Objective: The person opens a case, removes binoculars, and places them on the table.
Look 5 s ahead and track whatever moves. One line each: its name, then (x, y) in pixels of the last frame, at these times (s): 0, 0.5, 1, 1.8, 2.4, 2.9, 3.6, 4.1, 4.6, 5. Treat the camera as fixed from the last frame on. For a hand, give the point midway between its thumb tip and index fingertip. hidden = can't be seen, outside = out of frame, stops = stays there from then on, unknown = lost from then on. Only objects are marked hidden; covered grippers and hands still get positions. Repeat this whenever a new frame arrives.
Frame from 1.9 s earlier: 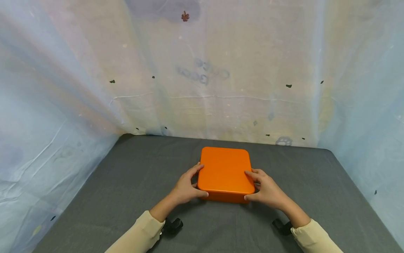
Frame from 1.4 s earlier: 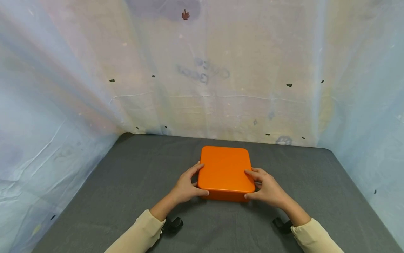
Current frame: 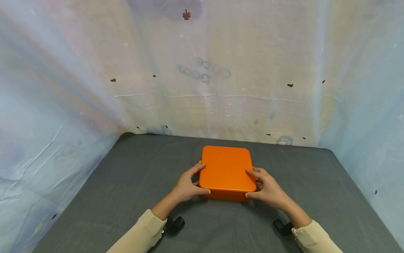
orange square case lid: (227, 168) (228, 167) (228, 167) (228, 167) (229, 166) (227, 163) (224, 160) (218, 160) (212, 160) (207, 160)
right hand: (243, 183) (244, 182) (244, 182) (244, 181) (245, 179) (243, 177) (241, 174) (236, 172) (231, 171) (226, 171)

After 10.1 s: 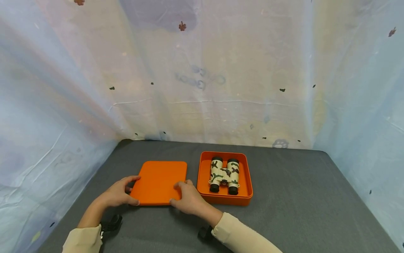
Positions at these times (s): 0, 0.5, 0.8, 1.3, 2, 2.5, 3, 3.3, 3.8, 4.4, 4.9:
left hand: (137, 191) (137, 192) (136, 193) (138, 182) (157, 172) (174, 171) (187, 173) (192, 174) (195, 174) stops
right hand: (169, 195) (167, 196) (167, 197) (164, 199) (178, 192) (199, 183) (216, 179) (220, 177) stops

